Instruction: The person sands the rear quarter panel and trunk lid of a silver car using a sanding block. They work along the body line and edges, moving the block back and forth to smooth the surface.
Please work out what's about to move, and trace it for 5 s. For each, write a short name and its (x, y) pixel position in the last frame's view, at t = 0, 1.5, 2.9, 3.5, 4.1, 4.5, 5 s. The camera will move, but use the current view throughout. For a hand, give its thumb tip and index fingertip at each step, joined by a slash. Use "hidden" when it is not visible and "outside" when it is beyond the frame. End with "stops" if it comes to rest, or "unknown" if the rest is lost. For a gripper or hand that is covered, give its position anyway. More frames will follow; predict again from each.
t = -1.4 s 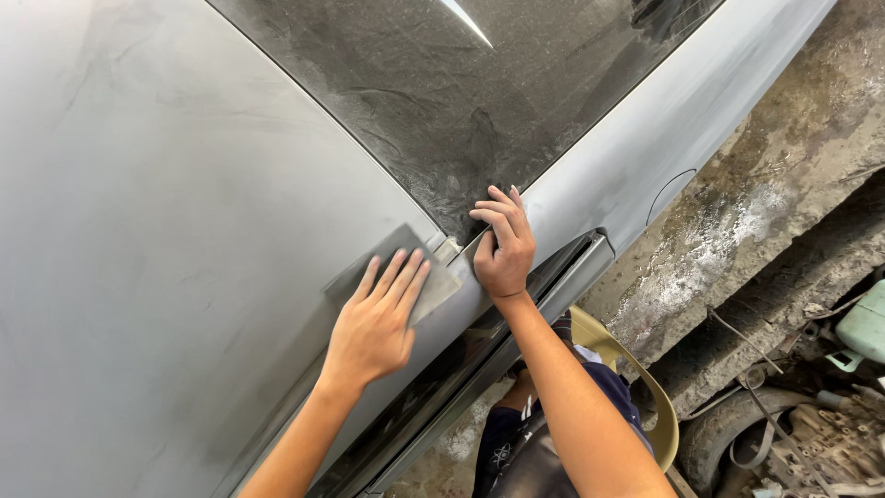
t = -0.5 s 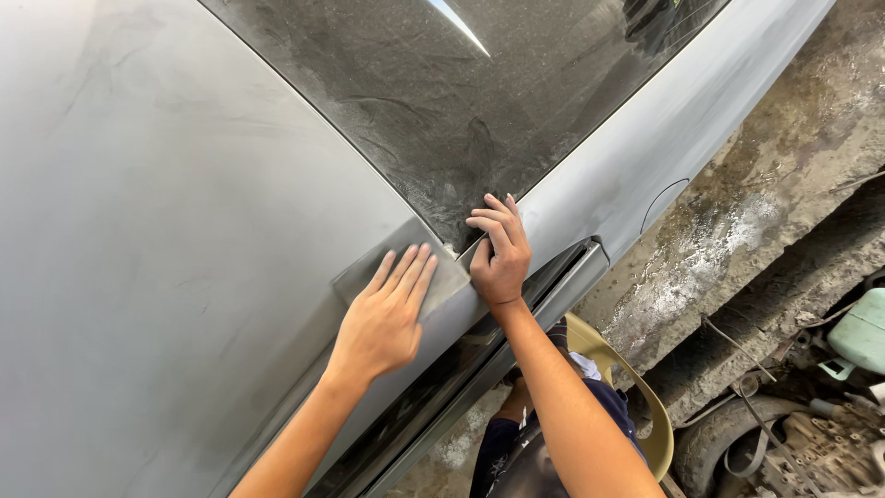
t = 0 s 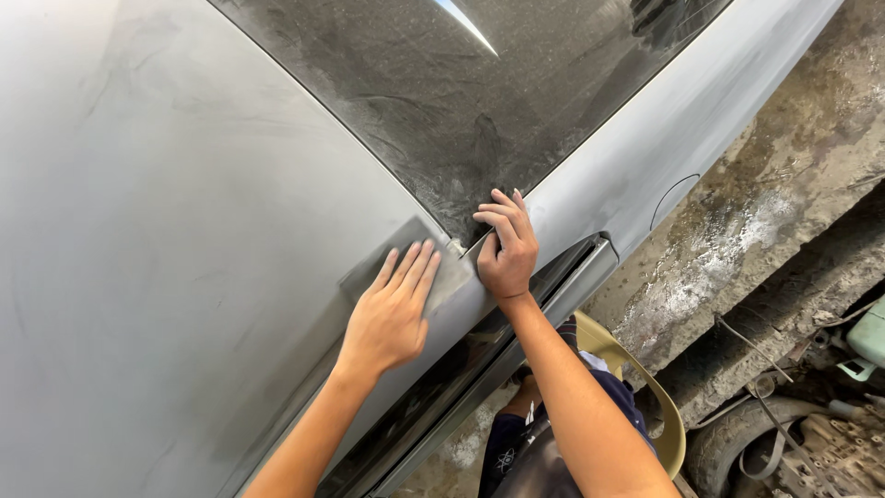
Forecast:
gray sandpaper sheet: (405, 278) (406, 271) (395, 265) (403, 257) (403, 254) (400, 257) (384, 279)
left hand: (419, 312)/(431, 252) (420, 310)/(433, 248) (426, 280)/(431, 233) (417, 284)/(429, 236) (423, 281)/(429, 232) (415, 284)/(424, 233) (408, 293)/(418, 243)

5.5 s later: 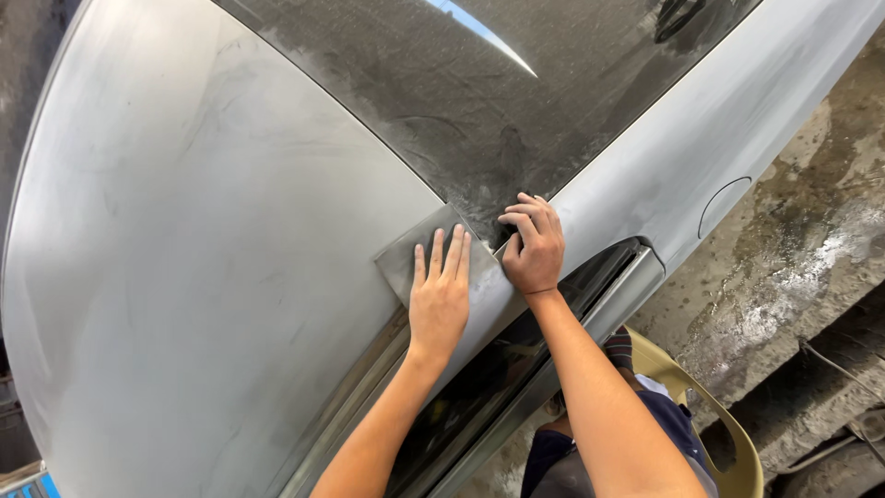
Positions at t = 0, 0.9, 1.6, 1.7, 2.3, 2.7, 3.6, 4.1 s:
gray sandpaper sheet: (434, 259) (430, 275) (437, 261) (439, 259) (411, 286) (393, 302) (432, 257) (428, 272)
left hand: (453, 282)/(458, 237) (449, 294)/(459, 248) (463, 281)/(465, 236) (463, 283)/(463, 238) (432, 299)/(445, 253) (418, 321)/(421, 268) (469, 290)/(457, 245) (473, 285)/(462, 243)

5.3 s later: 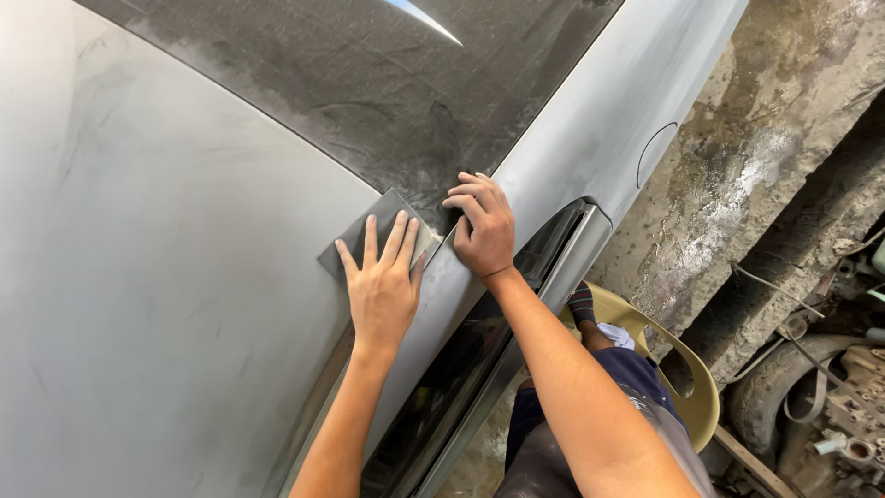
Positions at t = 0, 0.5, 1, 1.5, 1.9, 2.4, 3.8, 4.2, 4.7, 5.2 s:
gray sandpaper sheet: (380, 245) (376, 260) (378, 245) (371, 257) (361, 263) (377, 246) (398, 248) (415, 245) (415, 237) (382, 261)
left hand: (422, 267)/(410, 234) (429, 263)/(414, 224) (419, 278)/(408, 235) (416, 275)/(410, 238) (409, 273)/(407, 239) (417, 279)/(408, 237) (443, 258)/(428, 208) (461, 254)/(443, 207) (457, 243)/(434, 199) (436, 271)/(416, 230)
right hand: (468, 213)/(451, 204) (474, 207)/(456, 198) (467, 212)/(452, 201) (465, 219)/(449, 208) (466, 219)/(450, 207) (467, 217)/(451, 207) (478, 203)/(462, 191) (493, 196)/(477, 184) (488, 190)/(471, 176) (478, 202)/(457, 191)

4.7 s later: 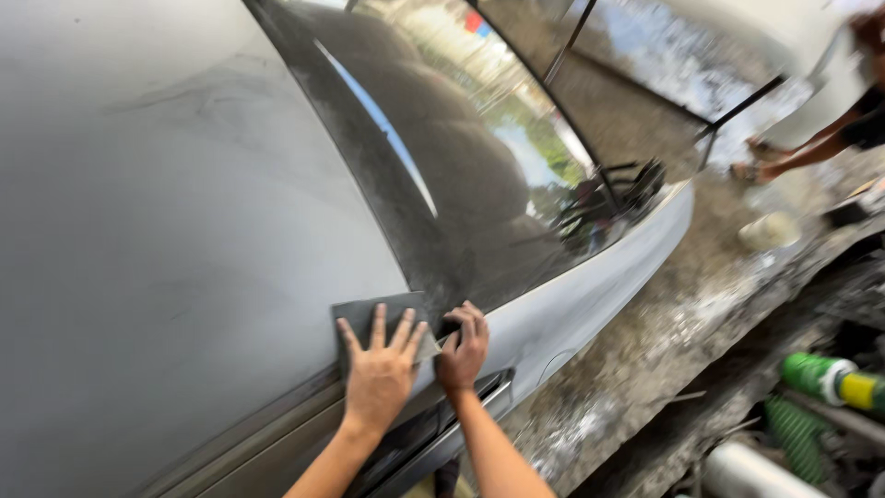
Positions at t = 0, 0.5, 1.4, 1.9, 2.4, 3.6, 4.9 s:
gray sandpaper sheet: (384, 335) (351, 340) (345, 347) (343, 323) (346, 329) (351, 335) (337, 341)
left hand: (414, 358)/(417, 315) (387, 372)/(393, 330) (372, 373)/(386, 332) (374, 361)/(383, 325) (372, 364)/(383, 328) (376, 367)/(391, 329) (363, 375)/(382, 335)
right hand: (455, 330)/(449, 314) (446, 335)/(438, 318) (434, 340)/(430, 325) stops

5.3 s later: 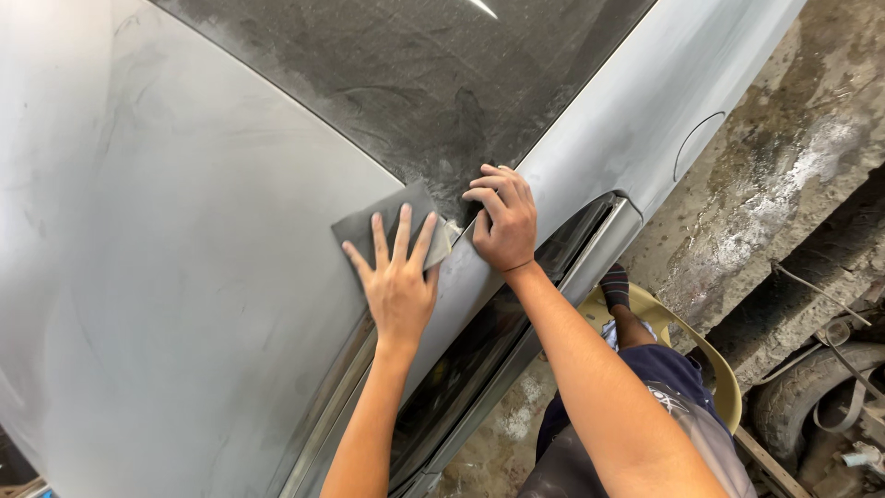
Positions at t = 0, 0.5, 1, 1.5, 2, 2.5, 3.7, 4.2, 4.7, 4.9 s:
gray sandpaper sheet: (391, 232) (394, 225) (382, 262) (381, 248) (387, 226) (375, 245) (386, 239) (400, 236) (392, 237) (398, 223)
left hand: (438, 260)/(434, 216) (432, 261)/(427, 216) (428, 277)/(425, 234) (415, 269)/(414, 235) (431, 264)/(426, 227) (413, 261)/(411, 237) (440, 248)/(432, 202) (458, 244)/(441, 199) (439, 246)/(437, 201) (435, 238)/(434, 193)
right hand: (485, 202)/(467, 192) (484, 201)/(465, 191) (483, 200)/(465, 192) (483, 201)/(465, 193) (482, 203)/(465, 193) (481, 203)/(464, 193) (483, 194)/(466, 185) (484, 189)/(459, 174) (460, 188)/(437, 174) (462, 187)/(442, 171)

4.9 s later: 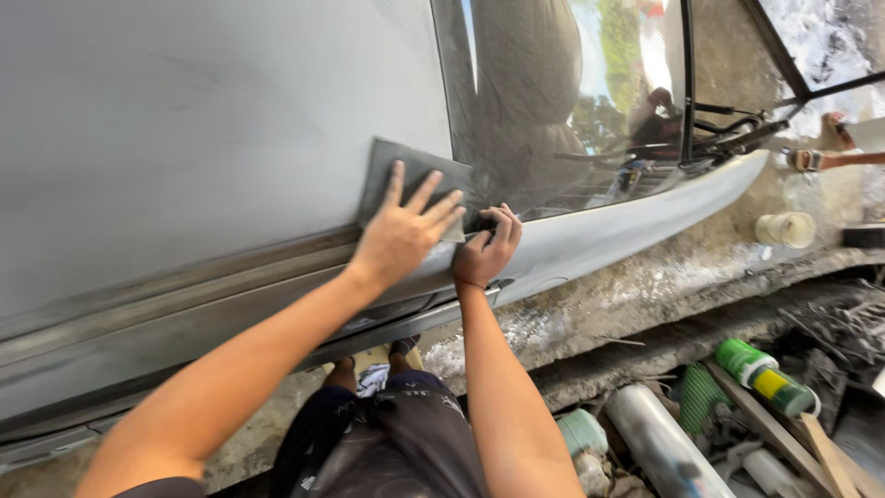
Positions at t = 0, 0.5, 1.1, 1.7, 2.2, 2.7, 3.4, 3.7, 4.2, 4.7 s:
gray sandpaper sheet: (413, 191) (391, 202) (403, 198) (396, 197) (393, 194) (376, 193) (380, 193) (368, 200) (387, 187) (375, 195)
left hand: (434, 228)/(462, 198) (419, 244)/(446, 213) (420, 252)/(447, 210) (413, 246)/(441, 209) (408, 238)/(429, 207) (399, 235)/(424, 206) (396, 237)/(427, 208) (387, 246)/(420, 213) (392, 237)/(422, 206) (395, 239)/(427, 208)
right hand: (490, 215)/(488, 194) (488, 229)/(488, 206) (473, 241)/(475, 222) (469, 232)/(471, 216) stops

